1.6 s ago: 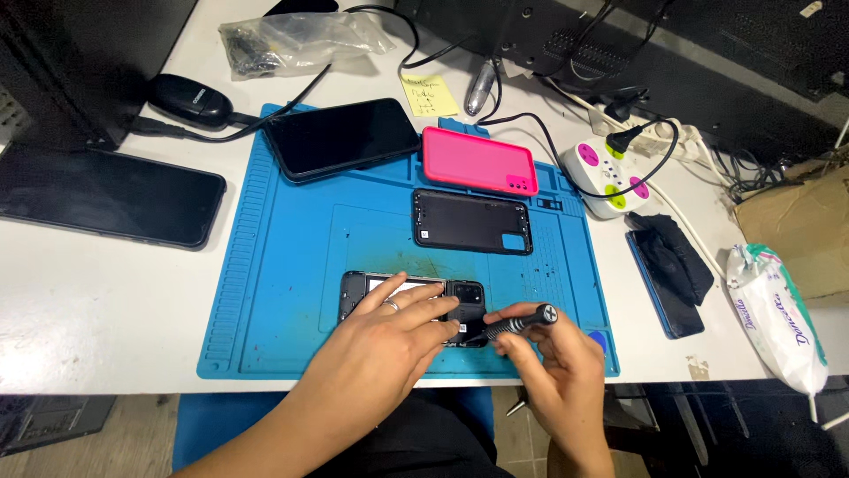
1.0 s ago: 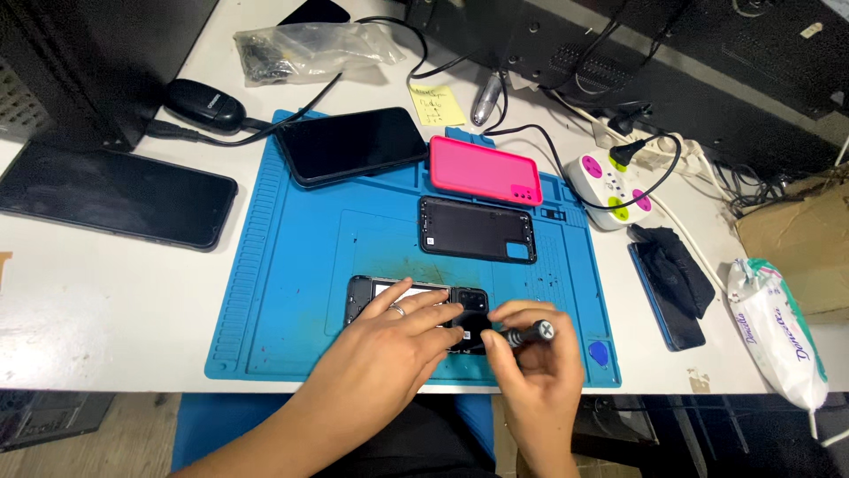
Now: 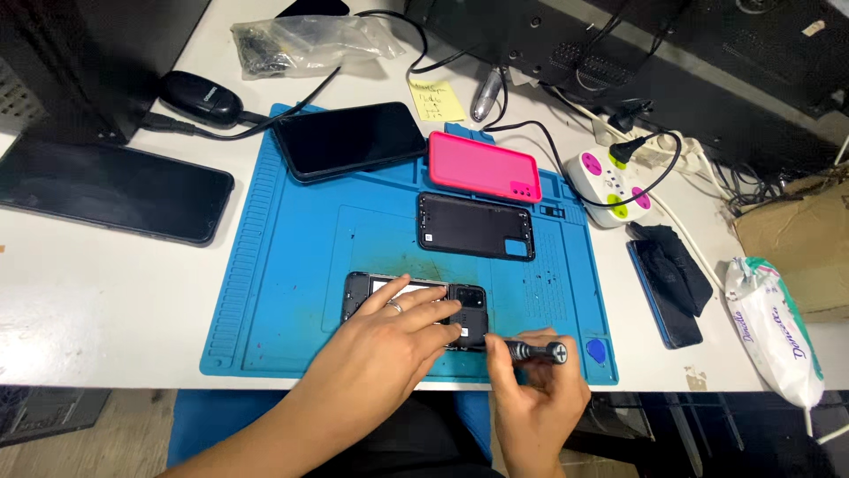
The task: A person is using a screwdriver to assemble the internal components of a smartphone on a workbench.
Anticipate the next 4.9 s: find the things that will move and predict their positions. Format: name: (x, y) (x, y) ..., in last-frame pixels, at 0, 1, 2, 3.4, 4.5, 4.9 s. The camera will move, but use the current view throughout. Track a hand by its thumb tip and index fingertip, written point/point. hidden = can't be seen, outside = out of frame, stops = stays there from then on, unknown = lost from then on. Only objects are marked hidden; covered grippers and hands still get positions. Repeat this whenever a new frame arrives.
metal precision screwdriver: (523, 351) (676, 306) (673, 307) (600, 332) (617, 303) (623, 305)
left hand: (442, 350)/(459, 333) (486, 315)/(493, 305) (555, 272)/(552, 271) (565, 282)/(571, 281) (507, 335)/(505, 337) (508, 335)/(505, 338)
right hand: (495, 338)/(514, 358) (691, 300)/(675, 295) (676, 300)/(659, 296) (578, 319)/(561, 295) (609, 297)/(610, 287) (611, 296)/(612, 287)

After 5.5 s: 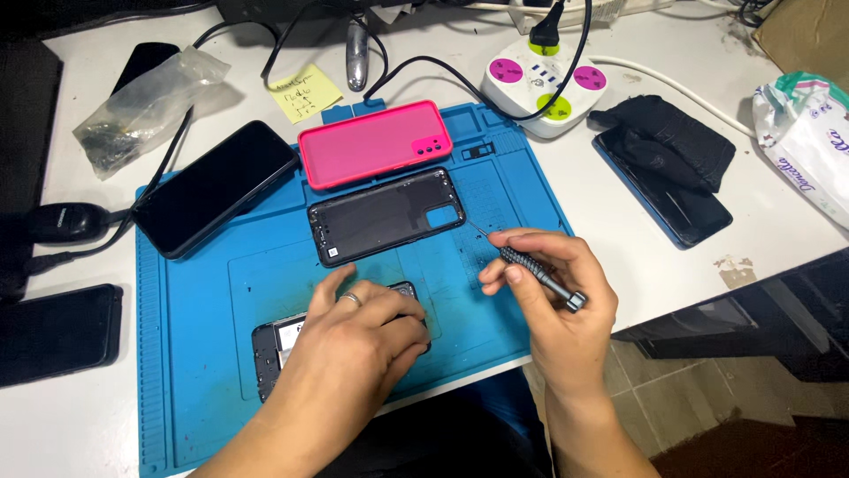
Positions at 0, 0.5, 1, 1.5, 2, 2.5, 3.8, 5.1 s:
metal precision screwdriver: (531, 267) (533, 268) (497, 295) (443, 308) (435, 309) (432, 298) (415, 319) (411, 338)
left hand: (420, 341)/(419, 346) (425, 343)/(424, 336) (377, 369)/(384, 330) (369, 367)/(376, 333) (367, 369)/(376, 332) stops
right hand: (510, 262)/(512, 251) (509, 263)/(512, 248) (492, 304)/(478, 284) (435, 313)/(430, 302) (428, 313)/(424, 305) (424, 306)/(419, 295) (406, 328)/(407, 285) (414, 338)/(404, 333)

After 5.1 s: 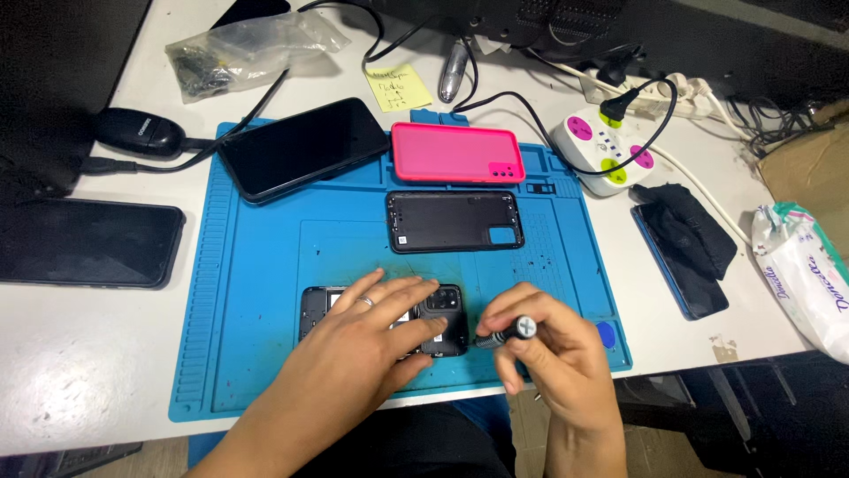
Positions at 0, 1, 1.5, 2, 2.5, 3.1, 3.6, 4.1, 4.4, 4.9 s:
metal precision screwdriver: (503, 335) (510, 330) (512, 325) (511, 322) (513, 322) (520, 331) (502, 328) (509, 326) (523, 320) (504, 326)
right hand: (511, 334)/(492, 329) (491, 334)/(495, 332) (508, 327)/(509, 314) (510, 329)/(497, 302) (490, 327)/(504, 323) (509, 337)/(519, 326) (501, 338)/(483, 322) (500, 335)/(523, 329) (490, 317)/(506, 320) (493, 337)/(492, 322)

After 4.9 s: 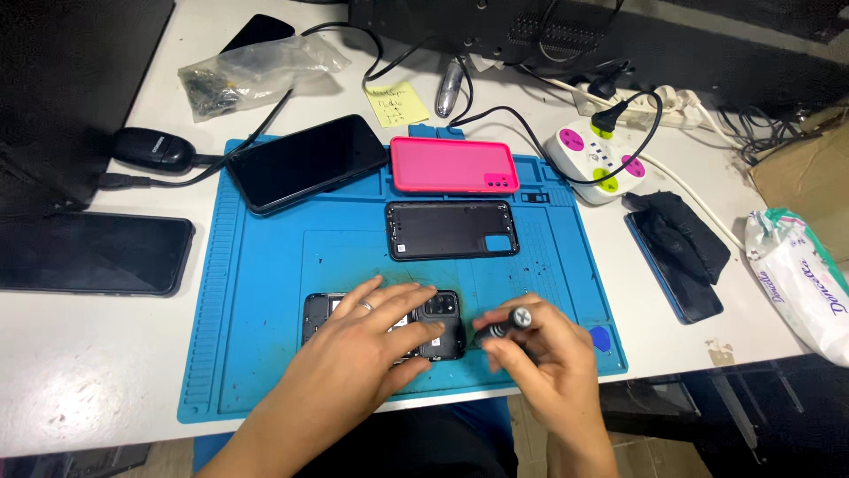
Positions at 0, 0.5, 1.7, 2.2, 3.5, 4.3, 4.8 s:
metal precision screwdriver: (497, 329) (513, 312) (662, 300) (661, 300) (661, 302) (629, 293) (634, 295)
left hand: (426, 365)/(441, 330) (425, 366)/(440, 333) (435, 333)/(441, 316) (530, 265)/(522, 265) (536, 265)/(538, 268) (466, 335)/(464, 332) (476, 335)/(471, 335)
right hand: (486, 339)/(486, 325) (480, 317)/(493, 300) (685, 288)/(661, 292) (676, 288)/(655, 292) (677, 290)/(656, 294) (639, 283)/(629, 277) (641, 287)/(631, 281)

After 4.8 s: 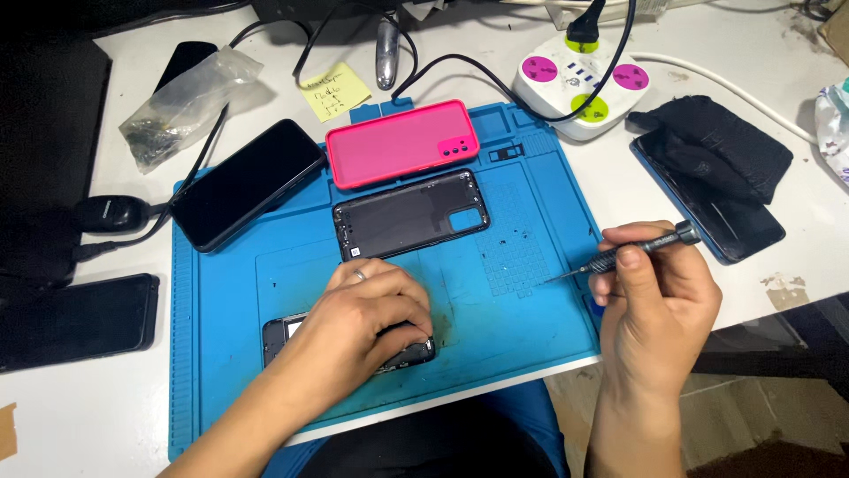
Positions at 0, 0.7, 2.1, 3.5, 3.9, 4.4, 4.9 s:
metal precision screwdriver: (621, 256) (620, 255) (459, 303) (430, 328) (436, 328) (445, 320) (441, 318)
left hand: (433, 338)/(429, 339) (422, 360)/(429, 332) (403, 371)/(397, 321) (408, 374)/(399, 323) (408, 374)/(399, 325) stops
right hand: (625, 245)/(617, 238) (627, 244)/(619, 238) (449, 308)/(448, 296) (432, 328)/(423, 321) (438, 328)/(450, 323) (451, 314)/(438, 309) (427, 324)/(435, 319)

